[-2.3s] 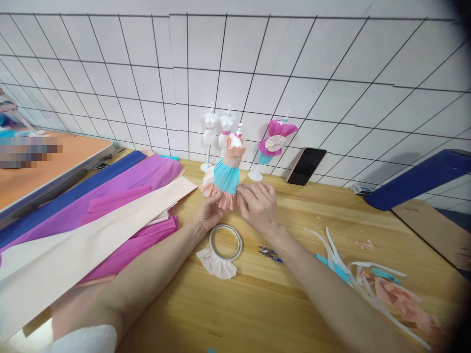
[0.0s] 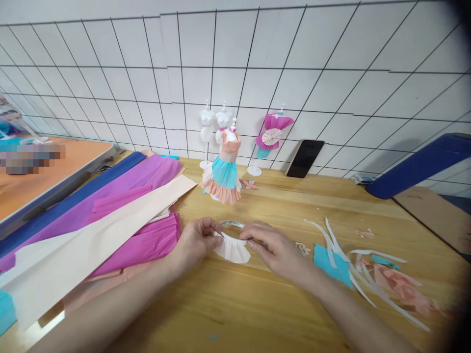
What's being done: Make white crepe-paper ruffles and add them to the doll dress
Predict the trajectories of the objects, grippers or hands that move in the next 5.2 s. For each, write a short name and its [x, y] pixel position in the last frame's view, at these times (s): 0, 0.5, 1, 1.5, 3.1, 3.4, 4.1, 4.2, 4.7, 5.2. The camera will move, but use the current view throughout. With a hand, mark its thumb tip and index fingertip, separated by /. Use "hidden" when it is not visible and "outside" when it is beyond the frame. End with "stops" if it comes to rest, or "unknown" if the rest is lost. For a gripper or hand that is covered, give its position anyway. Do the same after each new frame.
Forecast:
white pleated crepe-paper ruffle: [233, 249] [233, 247] [231, 261] [228, 256] [232, 273] [224, 266] [223, 257] [224, 258] [224, 260] [228, 260]
thin roll of white tape: [233, 228] [233, 230] [233, 236] [235, 223] [242, 242] [235, 236] [236, 222] [234, 220] stops
blue thread snips: [272, 246] [272, 246] [272, 246] [272, 246] [272, 246] [272, 246] [275, 263] [273, 260] [272, 259] [257, 256]
left hand: [226, 240]/[223, 232] [217, 237]/[219, 239] [225, 257]/[220, 254] [221, 247]/[216, 250] [223, 265]/[226, 265] [218, 261]/[216, 262] [213, 251]/[211, 250] [213, 251]/[211, 250] [214, 254]/[211, 253] [221, 256]/[214, 257]
right hand: [247, 239]/[242, 245] [245, 236]/[237, 239] [241, 242]/[238, 237] [264, 234]/[255, 227] [262, 257]/[246, 254] [251, 243]/[242, 247] [283, 273]/[269, 261] [283, 273]/[272, 267] [276, 248]/[260, 262] [257, 248]/[254, 274]

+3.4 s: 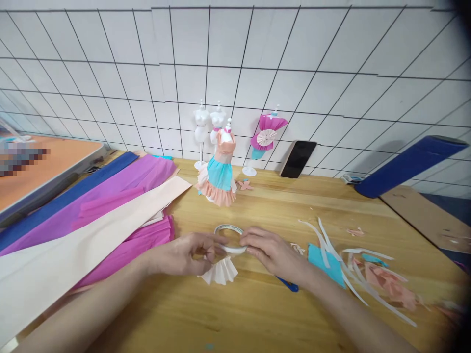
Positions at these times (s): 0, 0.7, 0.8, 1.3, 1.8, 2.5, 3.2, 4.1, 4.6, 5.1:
white pleated crepe-paper ruffle: [220, 271] [219, 262] [220, 263] [220, 264] [224, 264] [225, 265] [224, 268] [222, 263] [232, 273] [229, 278]
thin roll of white tape: [230, 239] [231, 226] [230, 223] [231, 225] [232, 222] [231, 223] [231, 225] [227, 222] [236, 225] [237, 229]
blue thread snips: [287, 283] [271, 267] [269, 264] [269, 266] [253, 264] [255, 271] [254, 270] [258, 276] [265, 293] [265, 293]
left hand: [213, 267]/[211, 268] [208, 257]/[206, 256] [208, 258]/[206, 256] [209, 260]/[206, 259] [216, 263]/[209, 263] [218, 267]/[209, 265] [216, 276]/[209, 270] [215, 269]/[209, 267] [209, 280]/[213, 279] [210, 280]/[212, 279]
right hand: [247, 246]/[238, 250] [279, 275]/[265, 263] [279, 276]/[268, 270] [272, 252]/[257, 266] [253, 253]/[250, 279] [251, 254]/[250, 282] [245, 252]/[250, 277] [248, 257]/[241, 278] [247, 259]/[241, 262] [241, 262]/[247, 270]

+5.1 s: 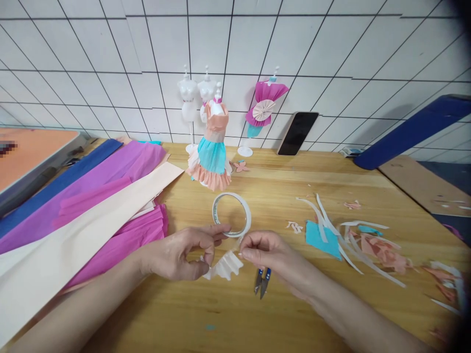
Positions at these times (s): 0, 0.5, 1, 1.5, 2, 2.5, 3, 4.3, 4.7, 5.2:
thin roll of white tape: [232, 215] [227, 210] [227, 209] [225, 208] [229, 210] [230, 212] [229, 213] [228, 215] stops
blue thread snips: [263, 278] [263, 278] [263, 266] [269, 257] [250, 259] [246, 261] [245, 261] [243, 265] [255, 258] [253, 272]
left hand: [205, 270]/[207, 270] [203, 268]/[205, 266] [205, 267]/[203, 263] [206, 267]/[204, 263] [205, 270]/[206, 268] [205, 270]/[205, 268] [206, 269]/[206, 269] [204, 266]/[203, 264] [203, 266]/[204, 264] [219, 261]/[210, 262]
right hand: [237, 249]/[243, 256] [319, 203]/[332, 220] [274, 258]/[264, 263] [267, 267]/[279, 262] [244, 243]/[249, 268] [240, 244]/[246, 269] [238, 245]/[242, 265] [236, 253]/[238, 271] [250, 246]/[249, 264] [252, 273]/[247, 281]

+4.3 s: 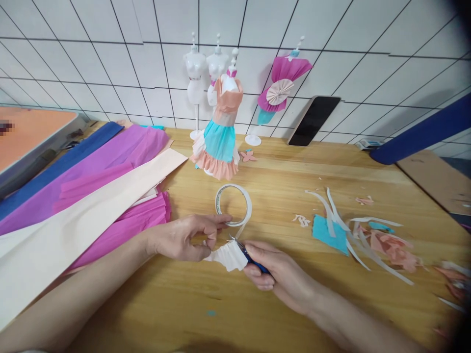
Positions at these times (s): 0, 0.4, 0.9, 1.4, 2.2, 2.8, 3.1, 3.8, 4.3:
white pleated crepe-paper ruffle: [228, 256] [222, 256] [230, 259] [226, 254] [257, 186] [251, 175] [252, 179] [241, 175] [237, 174]
thin roll of white tape: [233, 205] [231, 204] [230, 207] [237, 211] [248, 237] stops
blue thread snips: [252, 259] [265, 251] [260, 264] [310, 245] [327, 167] [326, 154] [332, 153] [312, 159] [308, 161]
left hand: [207, 255]/[207, 253] [206, 255]/[207, 253] [225, 252]/[215, 253] [206, 250]/[211, 253] [242, 182]/[251, 167] [281, 177]/[250, 177] [279, 174]/[246, 180] [260, 170]/[238, 169] [253, 169]/[237, 168]
right hand: [242, 245]/[243, 262] [257, 238]/[253, 255] [257, 264]/[250, 271] [279, 245]/[277, 247] [263, 189]/[266, 191] [261, 178]/[265, 180] [268, 171]/[269, 180] [299, 176]/[274, 180] [294, 170]/[272, 185]

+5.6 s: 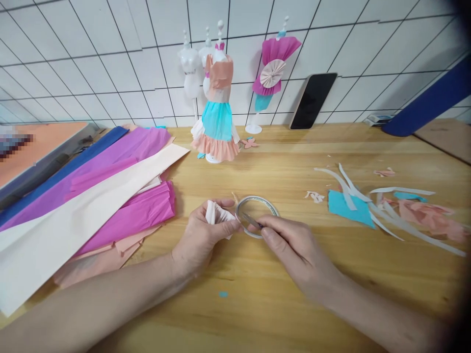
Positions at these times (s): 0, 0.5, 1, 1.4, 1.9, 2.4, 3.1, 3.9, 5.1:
blue thread snips: [258, 226] [256, 231] [254, 230] [252, 231] [249, 231] [250, 231] [249, 228] [256, 227] [255, 230]
left hand: [244, 220]/[230, 204] [241, 221]/[228, 207] [246, 222]/[231, 209] [246, 223]/[230, 211] [246, 224]/[230, 213] [246, 224]/[231, 212] [244, 222]/[232, 210] [245, 222]/[233, 210] [247, 223]/[236, 213]
right hand: [260, 227]/[264, 248] [256, 232]/[258, 249] [251, 233]/[251, 245] [251, 235]/[250, 244] [248, 234]/[255, 250] [248, 233]/[259, 252] [251, 224]/[247, 243] [251, 229]/[258, 245] [250, 232]/[257, 248]

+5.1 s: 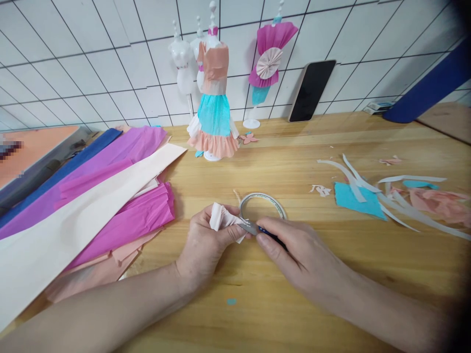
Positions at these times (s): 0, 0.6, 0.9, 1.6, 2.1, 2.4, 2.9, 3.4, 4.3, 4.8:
blue thread snips: [261, 230] [259, 231] [257, 230] [262, 232] [262, 233] [259, 232] [256, 231] [256, 229] [256, 223] [265, 211]
left hand: [252, 224]/[239, 214] [253, 226]/[239, 216] [253, 227]/[241, 215] [254, 225]/[240, 216] [256, 228]/[242, 217] [254, 229]/[242, 217] [255, 230]/[242, 218] [253, 229]/[240, 217] [249, 217]/[243, 215] [246, 216]/[239, 211]
right hand: [256, 233]/[265, 250] [256, 233]/[269, 254] [257, 231]/[270, 255] [257, 233]/[265, 250] [256, 235]/[267, 254] [258, 234]/[268, 256] [257, 230]/[266, 254] [259, 228]/[265, 251] [261, 223]/[262, 246] [265, 209]/[257, 229]

